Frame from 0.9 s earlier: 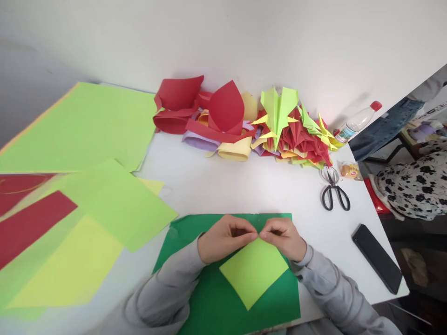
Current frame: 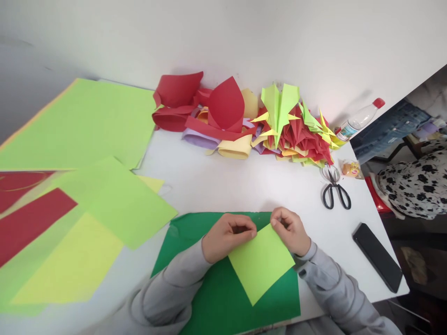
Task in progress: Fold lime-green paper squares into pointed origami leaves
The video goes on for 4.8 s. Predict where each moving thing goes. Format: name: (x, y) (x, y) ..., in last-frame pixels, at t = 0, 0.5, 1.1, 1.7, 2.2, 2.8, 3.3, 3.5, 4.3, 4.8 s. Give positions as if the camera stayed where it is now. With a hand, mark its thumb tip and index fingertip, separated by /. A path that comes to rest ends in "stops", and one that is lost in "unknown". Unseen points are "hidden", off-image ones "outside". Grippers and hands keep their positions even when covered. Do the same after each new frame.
folded lime-green paper square: (261, 262) (271, 245) (257, 261) (252, 270) (252, 263) (237, 239) (247, 224) (244, 214) (237, 209) (240, 212)
left hand: (259, 234)/(253, 241) (251, 229)/(245, 232) (264, 233)/(254, 239) (261, 227)/(255, 238) (257, 223)/(252, 232) (235, 205)/(232, 210) (249, 209)/(245, 211) (244, 203)/(239, 205) (239, 200)/(235, 202) (243, 203)/(238, 207)
right hand: (270, 220)/(273, 228) (285, 206)/(286, 213) (264, 222)/(265, 229) (257, 233)/(264, 240) (259, 234)/(266, 235) (268, 225)/(273, 229) (268, 223)/(267, 217) (256, 232)/(253, 231) (266, 218)/(260, 229) (257, 229)/(257, 231)

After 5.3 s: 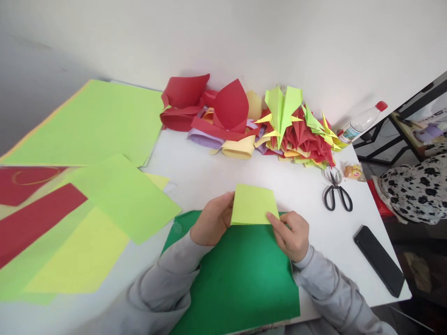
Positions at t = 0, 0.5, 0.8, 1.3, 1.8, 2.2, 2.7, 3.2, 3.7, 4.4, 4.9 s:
folded lime-green paper square: (254, 205) (259, 215) (254, 230) (254, 233) (252, 237) (252, 236) (249, 244) (257, 236) (262, 229) (260, 216) (260, 209)
left hand: (235, 191)/(249, 195) (258, 218)/(261, 213) (254, 212)/(256, 216) (255, 211)/(256, 216) (254, 211)/(254, 217) (256, 212)/(255, 218) (257, 216)/(256, 222) (258, 215)/(249, 228) (252, 214)/(248, 219) (244, 205)/(241, 207) (253, 231)/(257, 213)
right hand: (277, 224)/(265, 215) (266, 221)/(269, 205) (265, 223)/(263, 222) (268, 218)/(267, 223) (269, 217)/(269, 231) (268, 218)/(268, 230) (265, 222)/(265, 230) (272, 215)/(269, 221) (280, 211)/(276, 217) (275, 213)/(277, 196) (276, 229)/(270, 208)

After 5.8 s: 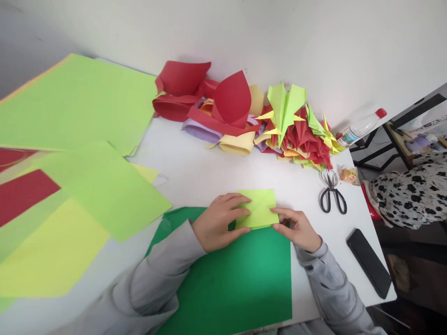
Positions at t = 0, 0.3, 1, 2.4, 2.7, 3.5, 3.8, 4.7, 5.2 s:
left hand: (248, 227)/(250, 216) (247, 226)/(249, 216) (243, 236)/(246, 232) (233, 242)/(250, 235) (232, 243)/(248, 239) (233, 251)/(249, 243) (235, 253)/(248, 245) (233, 250)/(249, 249) (230, 252)/(247, 251)
right hand: (274, 227)/(269, 212) (274, 223)/(269, 212) (273, 221)/(266, 216) (270, 230)/(265, 222) (266, 229)/(266, 220) (264, 207)/(272, 212) stops

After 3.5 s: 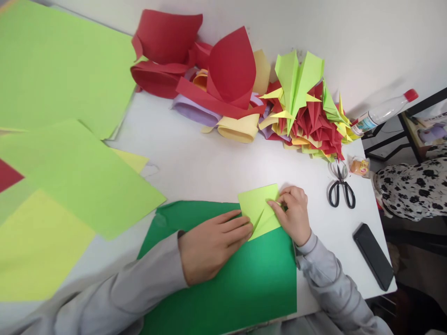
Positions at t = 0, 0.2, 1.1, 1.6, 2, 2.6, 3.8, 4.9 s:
left hand: (237, 247)/(253, 238) (239, 249)/(253, 240) (237, 248)/(254, 245) (233, 249)/(252, 248) (235, 247)/(253, 246) (237, 248)/(254, 245) stops

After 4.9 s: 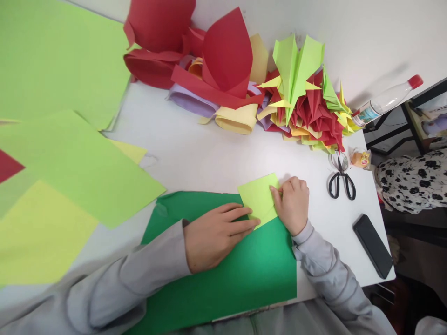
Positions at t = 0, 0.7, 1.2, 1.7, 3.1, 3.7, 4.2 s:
left hand: (240, 237)/(255, 232) (238, 234)/(259, 230) (238, 237)/(257, 233) (238, 241)/(256, 237) (240, 233)/(258, 227) (242, 236)/(260, 229) (249, 235)/(263, 226)

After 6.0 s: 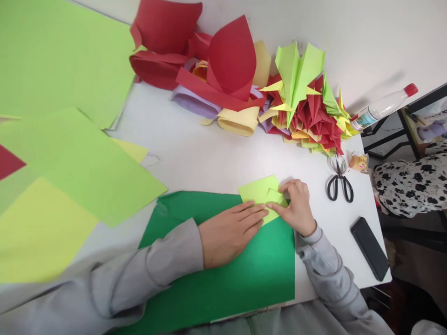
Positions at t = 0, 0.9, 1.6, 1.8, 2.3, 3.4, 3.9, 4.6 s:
left hand: (252, 236)/(265, 224) (250, 239)/(264, 225) (252, 241)/(263, 227) (254, 241)/(264, 226) (260, 235)/(266, 212) (257, 233)/(262, 220) (250, 235)/(247, 237) (248, 234)/(246, 240)
right hand: (269, 200)/(281, 193) (272, 203)/(282, 189) (291, 189)/(288, 189) (287, 189)/(287, 187) (270, 204)/(276, 200) (275, 202)/(277, 200) (275, 203)/(277, 200) (269, 201)/(272, 181)

